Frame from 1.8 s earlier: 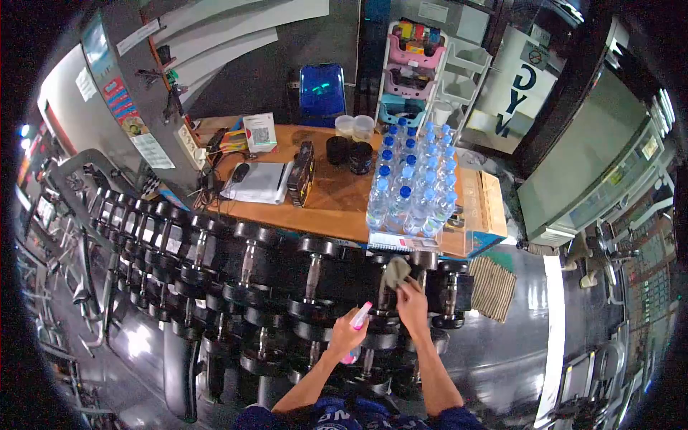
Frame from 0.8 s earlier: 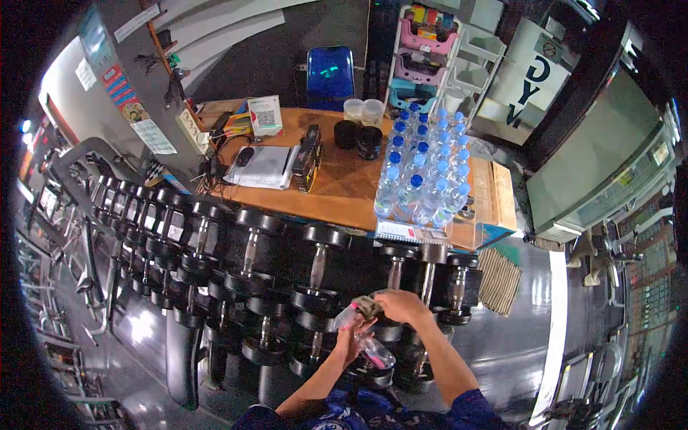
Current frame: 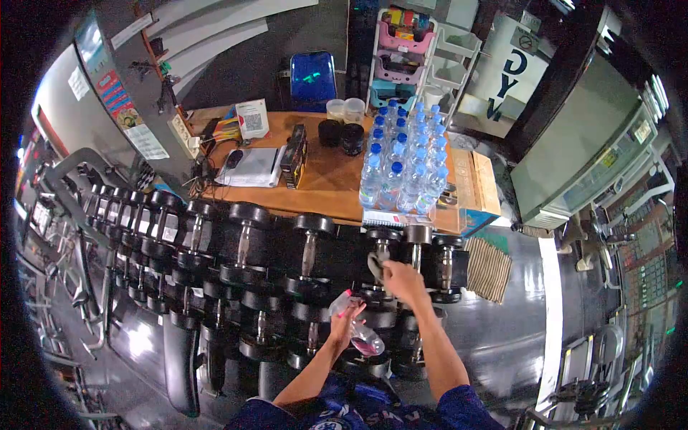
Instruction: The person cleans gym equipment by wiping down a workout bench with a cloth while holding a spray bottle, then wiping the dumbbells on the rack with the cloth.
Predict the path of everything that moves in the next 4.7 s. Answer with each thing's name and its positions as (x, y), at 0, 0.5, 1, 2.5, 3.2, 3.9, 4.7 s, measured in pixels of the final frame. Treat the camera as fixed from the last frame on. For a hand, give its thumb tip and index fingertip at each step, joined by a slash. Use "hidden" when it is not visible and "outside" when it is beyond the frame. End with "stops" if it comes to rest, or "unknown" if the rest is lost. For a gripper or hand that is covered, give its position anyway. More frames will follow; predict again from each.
clear spray bottle with pink nozzle: (358, 328) (339, 358) (331, 393) (320, 384) stops
olive-green cloth: (376, 268) (367, 320) (384, 366) (373, 302) (372, 297) (360, 274) (371, 305)
left hand: (353, 305)/(356, 301) (340, 336)/(339, 330) (343, 386)/(341, 382) (330, 375)/(329, 370) (341, 374)/(334, 365) (342, 379)/(332, 367) (337, 379)/(329, 367)
right hand: (386, 272)/(383, 269) (377, 328)/(373, 318) (395, 368)/(389, 357) (379, 298)/(375, 292) (364, 311)/(361, 305) (376, 277)/(376, 268) (383, 298)/(378, 293)

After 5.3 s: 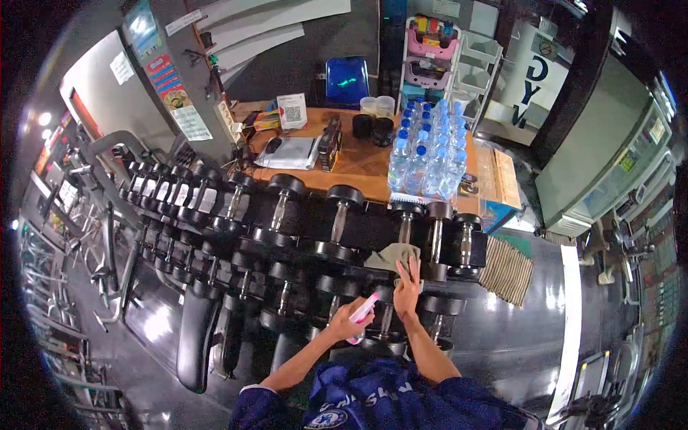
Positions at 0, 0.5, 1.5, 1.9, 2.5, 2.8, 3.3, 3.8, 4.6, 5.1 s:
clear spray bottle with pink nozzle: (360, 318) (358, 328) (368, 324) (356, 339) (356, 343) (343, 347) (348, 347) (350, 350) stops
olive-green cloth: (391, 258) (407, 315) (432, 319) (382, 285) (389, 283) (414, 294) (376, 283) (417, 305) (385, 296) (385, 288)
left hand: (373, 316)/(371, 307) (370, 317)/(370, 312) (383, 311)/(375, 309) (366, 327)/(363, 328) (366, 335)/(363, 334) (353, 338)/(351, 338) (358, 339)/(354, 341) (360, 342)/(357, 343) stops
right hand: (404, 279)/(398, 262) (420, 317)/(416, 306) (436, 321)/(440, 313) (385, 300)/(378, 294) (402, 294)/(394, 285) (415, 294)/(416, 285) (370, 295)/(364, 287) (421, 299)/(424, 292) (399, 299)/(393, 292) (391, 301)/(390, 291)

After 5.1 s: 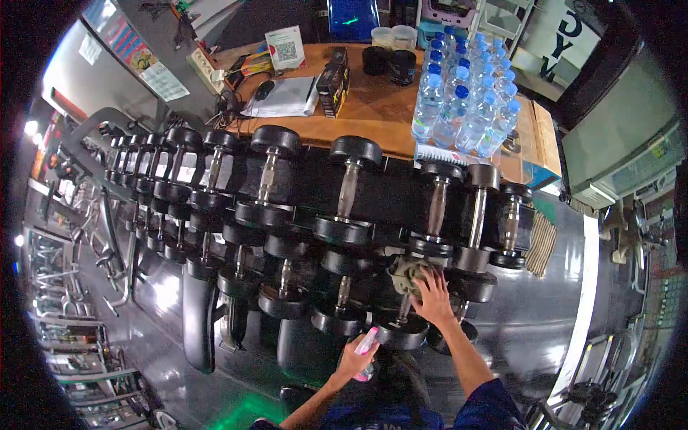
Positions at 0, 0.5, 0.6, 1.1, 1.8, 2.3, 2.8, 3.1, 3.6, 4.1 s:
clear spray bottle with pink nozzle: (365, 354) (367, 350) (367, 351) (364, 350) (358, 352) (356, 355) (362, 356) (366, 359) (349, 383) (342, 387)
olive-green cloth: (409, 274) (438, 273) (442, 267) (447, 282) hidden hidden (398, 255) (413, 278) (417, 279) (420, 296)
left hand: (378, 343)/(375, 342) (380, 340)/(378, 338) (380, 342)/(377, 340) (377, 341)/(374, 337) (369, 343)/(367, 341) (366, 346)/(364, 344) (373, 349)/(370, 347) (377, 352)/(374, 349) (359, 376)/(357, 373) (354, 384)/(352, 379)
right hand: (416, 291)/(415, 279) (450, 273)/(451, 265) (444, 264)/(444, 257) (447, 261)/(449, 252) (435, 243)/(437, 237) (414, 239)/(412, 233) (387, 269)/(383, 258) (426, 296)/(419, 284) (397, 283)/(393, 274) (427, 313)/(427, 300)

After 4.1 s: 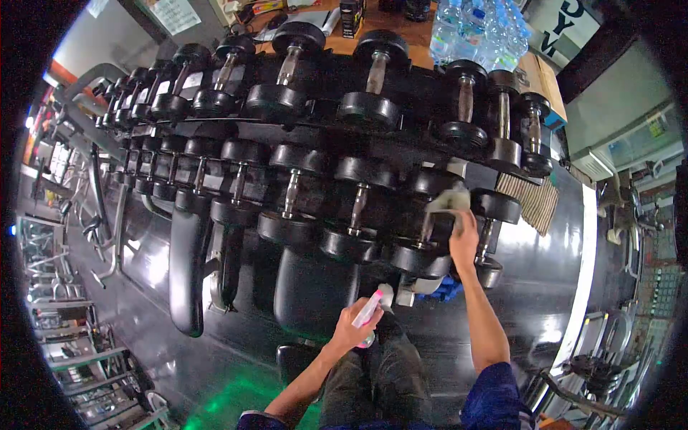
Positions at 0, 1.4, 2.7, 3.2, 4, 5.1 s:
clear spray bottle with pink nozzle: (367, 318) (367, 334) (376, 332) (378, 329) (369, 334) (378, 333)
olive-green cloth: (449, 203) (403, 202) (431, 224) (424, 217) (407, 213) (438, 184)
left hand: (381, 312)/(378, 306) (379, 327)/(375, 324) (388, 324)/(384, 321) (391, 321)/(385, 319) (380, 326)/(376, 323) (391, 325)/(388, 321)
right hand: (458, 224)/(458, 207) (418, 195)/(413, 189) (438, 212)/(432, 215) (443, 208)/(431, 210) (420, 208)/(411, 204) (458, 206)/(448, 189)

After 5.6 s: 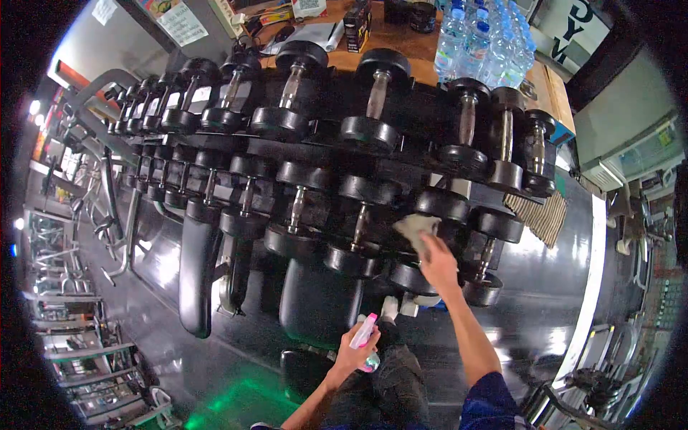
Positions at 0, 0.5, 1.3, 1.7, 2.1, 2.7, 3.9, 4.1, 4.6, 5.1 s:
clear spray bottle with pink nozzle: (365, 342) (372, 341) (375, 337) (380, 333) (381, 330) (377, 331) (373, 337) (375, 336) (383, 331) (372, 351)
olive-green cloth: (416, 229) (402, 259) (407, 249) (390, 250) (450, 249) (434, 253) (451, 256) (475, 281) (471, 310) (408, 274)
left hand: (379, 335)/(377, 331) (384, 334)/(382, 329) (387, 329)/(383, 324) (392, 325)/(389, 320) (394, 323)/(390, 318) (388, 323)/(384, 318) (386, 328)/(383, 324) (389, 326)/(385, 325) (397, 321)/(395, 317) (385, 343)/(381, 341)
right hand: (425, 252)/(425, 234) (422, 266)/(418, 258) (430, 245)/(424, 241) (409, 256)/(403, 250) (443, 252)/(445, 253) (438, 252)/(434, 251) (466, 266)/(465, 261) (481, 291)/(481, 285) (476, 319)/(477, 310) (390, 286)/(386, 277)

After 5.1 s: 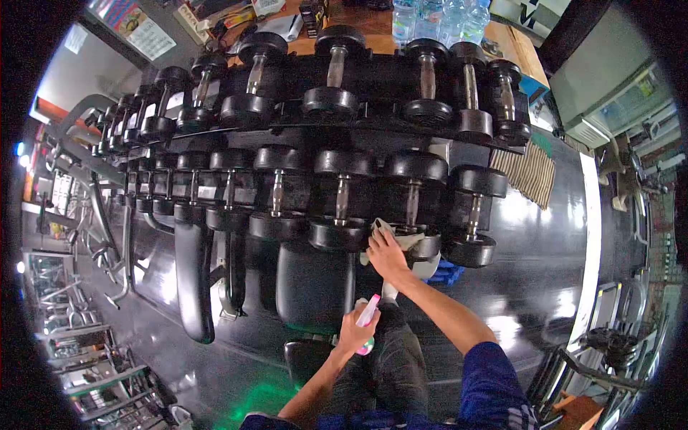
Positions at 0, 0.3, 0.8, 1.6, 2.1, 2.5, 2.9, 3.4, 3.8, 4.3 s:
clear spray bottle with pink nozzle: (367, 324) (365, 329) (362, 330) (371, 332) (353, 332) (351, 334) (345, 335) (352, 336) stops
olive-green cloth: (393, 241) (393, 235) (448, 239) (384, 239) (419, 249) (428, 260) (420, 265) (419, 280) (397, 262) (394, 277)
left hand: (379, 313)/(374, 312) (377, 319)/(374, 318) (375, 321)/(372, 320) (385, 323)/(382, 320) (365, 323)/(362, 321) (363, 324)/(360, 322) (357, 327)/(354, 324) (364, 328)/(361, 325) (360, 332)/(358, 330) (363, 327)/(360, 326)
right hand: (377, 255)/(372, 247) (379, 253)/(374, 248) (441, 255)/(446, 247) (398, 257)/(389, 251) (431, 261)/(433, 246) (432, 273)/(440, 266) (429, 251)/(426, 245) (424, 288)/(424, 275) (398, 258)/(398, 251) (407, 272)/(399, 267)

